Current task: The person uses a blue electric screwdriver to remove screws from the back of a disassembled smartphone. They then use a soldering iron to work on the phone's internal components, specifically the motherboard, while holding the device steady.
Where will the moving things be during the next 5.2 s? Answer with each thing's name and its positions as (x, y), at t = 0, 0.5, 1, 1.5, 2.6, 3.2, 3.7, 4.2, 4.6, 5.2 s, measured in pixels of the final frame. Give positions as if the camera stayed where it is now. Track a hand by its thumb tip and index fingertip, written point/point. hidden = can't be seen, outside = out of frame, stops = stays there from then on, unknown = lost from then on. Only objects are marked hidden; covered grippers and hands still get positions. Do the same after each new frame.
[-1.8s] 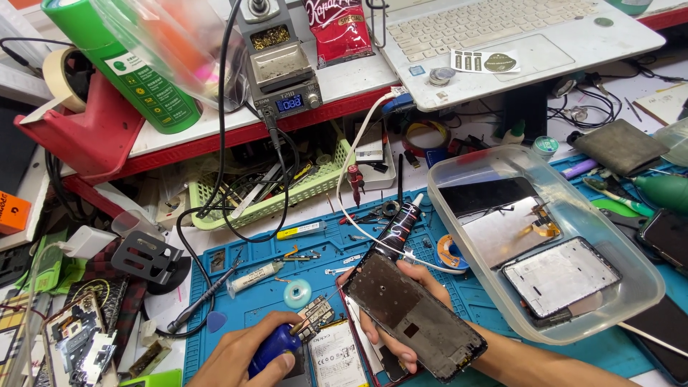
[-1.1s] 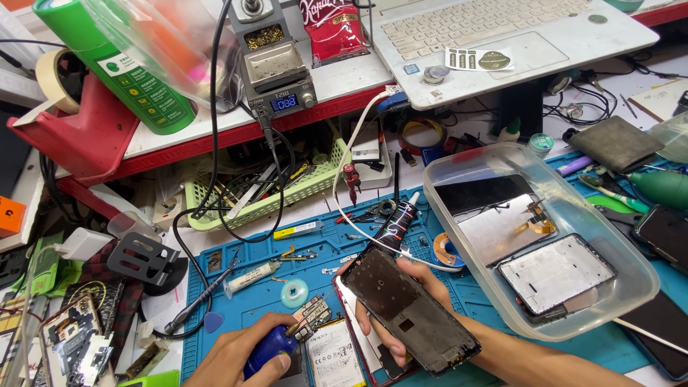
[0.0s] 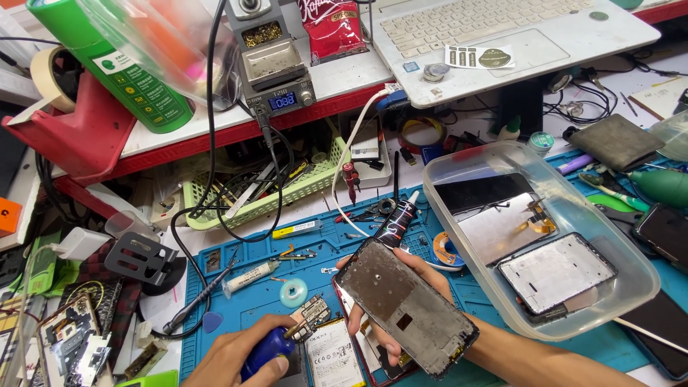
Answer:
blue electric screwdriver: (269, 350) (271, 353) (273, 355) (268, 354) (269, 350) (270, 354) (276, 365) stops
dark smartphone frame: (405, 307) (406, 304) (406, 304) (406, 307) (407, 306) (388, 307) (396, 321) (397, 325) (397, 329) (394, 332)
left hand: (289, 354)/(298, 323) (292, 358)/(300, 327) (294, 361)/(303, 330) (291, 361)/(298, 330) (287, 356)/(297, 326) (293, 361)/(299, 331) (300, 373)/(308, 344) stops
right hand: (395, 250)/(342, 278) (395, 246)/(340, 260) (395, 246)/(340, 261) (396, 247)/(340, 264) (396, 247)/(340, 269) (389, 255)/(337, 275) (392, 263)/(339, 260) (382, 271)/(331, 271) (376, 281)/(336, 293) (372, 285)/(341, 305)

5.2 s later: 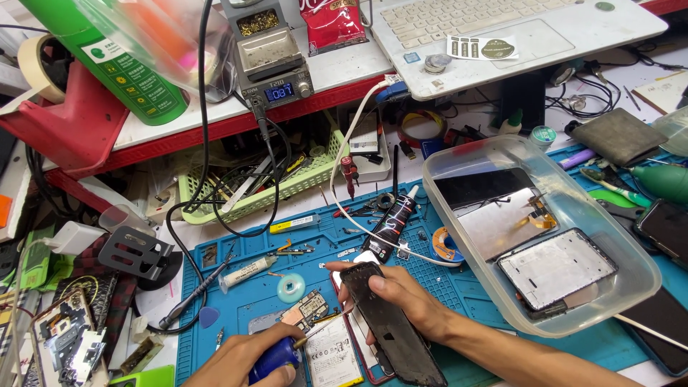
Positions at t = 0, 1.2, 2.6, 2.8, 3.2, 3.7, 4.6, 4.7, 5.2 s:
right hand: (370, 278)/(339, 298) (371, 277)/(330, 266) (371, 272)/(329, 273) stops

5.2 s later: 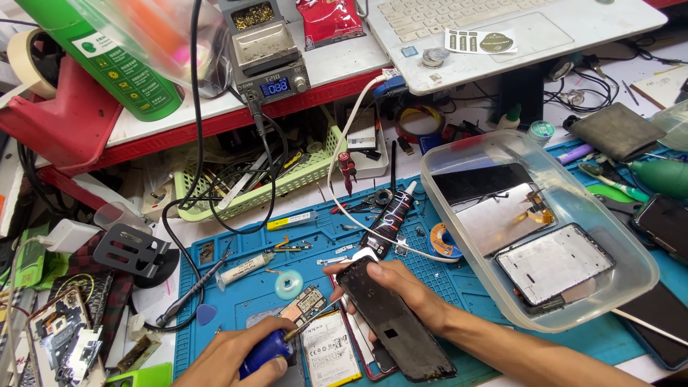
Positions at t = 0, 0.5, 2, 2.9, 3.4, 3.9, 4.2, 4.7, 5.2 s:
blue electric screwdriver: (268, 352) (257, 340) (265, 355) (277, 368) (281, 368) (281, 368) (280, 367) (278, 366) (273, 364)
left hand: (288, 358)/(296, 332) (277, 340)/(284, 319) (287, 362)/(295, 339) (300, 381)/(308, 356) (305, 379)/(312, 354) (306, 381)/(312, 354) (304, 378)/(311, 351) stops
right hand: (367, 264)/(325, 272) (365, 267)/(324, 275) (368, 258)/(327, 274) (384, 247)/(339, 252) (376, 258)/(338, 258) (374, 257)/(337, 264) (374, 255)/(336, 261) (374, 255)/(336, 266) (380, 251)/(343, 266)

